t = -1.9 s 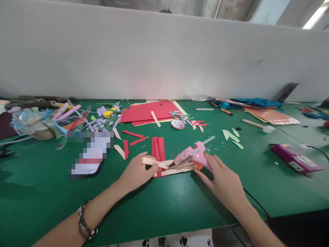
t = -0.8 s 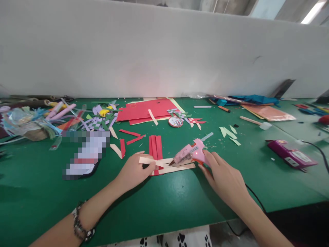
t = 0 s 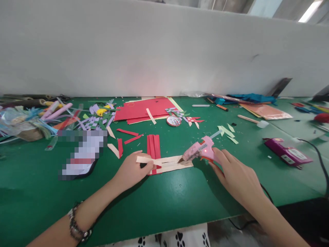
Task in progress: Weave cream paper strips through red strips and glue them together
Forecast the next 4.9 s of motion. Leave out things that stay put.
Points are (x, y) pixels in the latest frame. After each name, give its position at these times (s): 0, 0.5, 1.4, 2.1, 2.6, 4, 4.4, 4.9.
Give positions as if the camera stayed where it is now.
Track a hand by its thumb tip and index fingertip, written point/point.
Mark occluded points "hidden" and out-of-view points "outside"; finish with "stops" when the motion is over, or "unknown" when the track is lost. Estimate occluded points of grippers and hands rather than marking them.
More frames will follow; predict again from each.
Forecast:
pink hot glue gun: (202, 149) (211, 149) (226, 136) (223, 139) stops
left hand: (151, 161)/(149, 175) (151, 161)/(152, 175) (152, 162)/(152, 176) (151, 168)/(156, 174) (152, 178)/(156, 159) (159, 173)/(163, 164) (158, 174)/(164, 172) (159, 171)/(165, 172)
right hand: (213, 160)/(211, 154) (221, 160)/(219, 155) (224, 143)/(229, 144) (148, 169)/(147, 161) (169, 156)/(165, 158) (186, 157)/(183, 159) (186, 160)/(183, 162) (188, 159)/(184, 160)

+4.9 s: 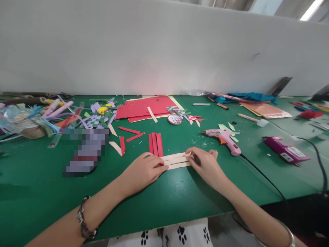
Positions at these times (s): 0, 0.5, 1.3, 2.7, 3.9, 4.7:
left hand: (161, 168)/(167, 169) (161, 169)/(167, 169) (162, 169)/(167, 169) (83, 156)/(74, 144) (159, 179)/(164, 168) (159, 171)/(166, 167)
right hand: (190, 157)/(186, 158) (191, 156)/(187, 154) (175, 170)/(173, 163) (203, 161)/(196, 161) (176, 190)/(174, 168) (158, 202)/(161, 168)

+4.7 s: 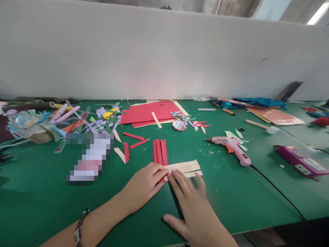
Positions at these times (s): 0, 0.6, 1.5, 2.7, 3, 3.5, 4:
right hand: (163, 216)/(166, 177) (178, 199)/(181, 171) (179, 197)/(181, 173) (183, 193)/(184, 172) (178, 195)/(179, 174) (173, 194)/(174, 174) (182, 190)/(183, 174)

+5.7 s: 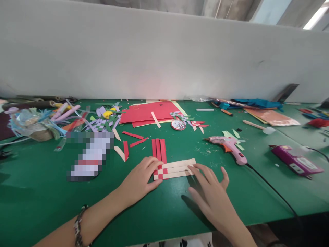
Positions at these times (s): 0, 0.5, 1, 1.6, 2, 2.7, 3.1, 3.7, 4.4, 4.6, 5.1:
left hand: (159, 178)/(164, 168) (158, 179)/(163, 169) (160, 181)/(163, 172) (158, 181)/(159, 165) (159, 181)/(159, 171) (158, 180)/(160, 175) (158, 176)/(160, 170) (152, 183)/(161, 181) (149, 206)/(162, 183) (148, 213)/(163, 184) (145, 214)/(164, 184)
right hand: (189, 186)/(187, 170) (189, 166)/(183, 161) (187, 159)/(188, 163) (186, 159)/(188, 164) (180, 183)/(174, 173) (179, 185)/(174, 177) (179, 186)/(174, 176) (180, 186)/(175, 175) (173, 204)/(167, 180) (169, 215)/(163, 179) (178, 212)/(171, 177)

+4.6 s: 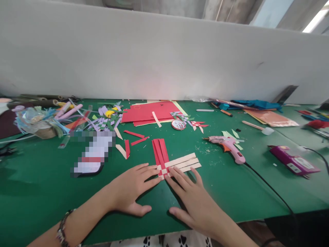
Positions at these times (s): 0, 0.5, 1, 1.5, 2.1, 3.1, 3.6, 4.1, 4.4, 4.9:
pink hot glue gun: (227, 143) (227, 143) (227, 143) (227, 143) (228, 142) (236, 139) (242, 139) (223, 147) (200, 153) (192, 155)
left hand: (148, 208)/(163, 181) (146, 209)/(164, 181) (160, 176)/(162, 155) (169, 174)/(167, 152) (167, 157)/(169, 154) (178, 165)/(178, 159) (175, 163)/(178, 166) (167, 164)/(163, 168) (159, 164)/(157, 168) (157, 164)/(157, 170)
right hand: (169, 210)/(163, 177) (177, 207)/(171, 174) (173, 193)/(170, 165) (175, 190)/(171, 165) (227, 152)/(233, 145) (236, 151)/(237, 146) (233, 152)/(240, 152) (215, 160)/(225, 155) (199, 164)/(202, 158) (198, 166)/(197, 159)

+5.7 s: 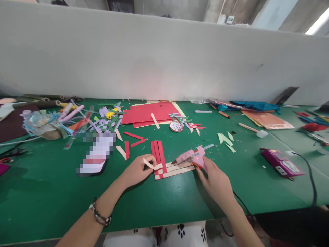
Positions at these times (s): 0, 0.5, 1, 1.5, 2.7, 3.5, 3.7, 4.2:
pink hot glue gun: (195, 156) (203, 156) (211, 156) (230, 151) (229, 154) stops
left hand: (153, 166)/(154, 171) (154, 166)/(154, 171) (153, 166)/(153, 170) (154, 166)/(154, 171) (157, 171)/(163, 169) (162, 201)/(169, 175) (162, 201)/(169, 175) unknown
right hand: (200, 167)/(199, 161) (207, 166)/(207, 161) (215, 166)/(215, 161) (224, 161)/(230, 163) (178, 158)/(176, 156) (190, 158)/(187, 155) (189, 159)/(186, 156) (189, 159)/(184, 157)

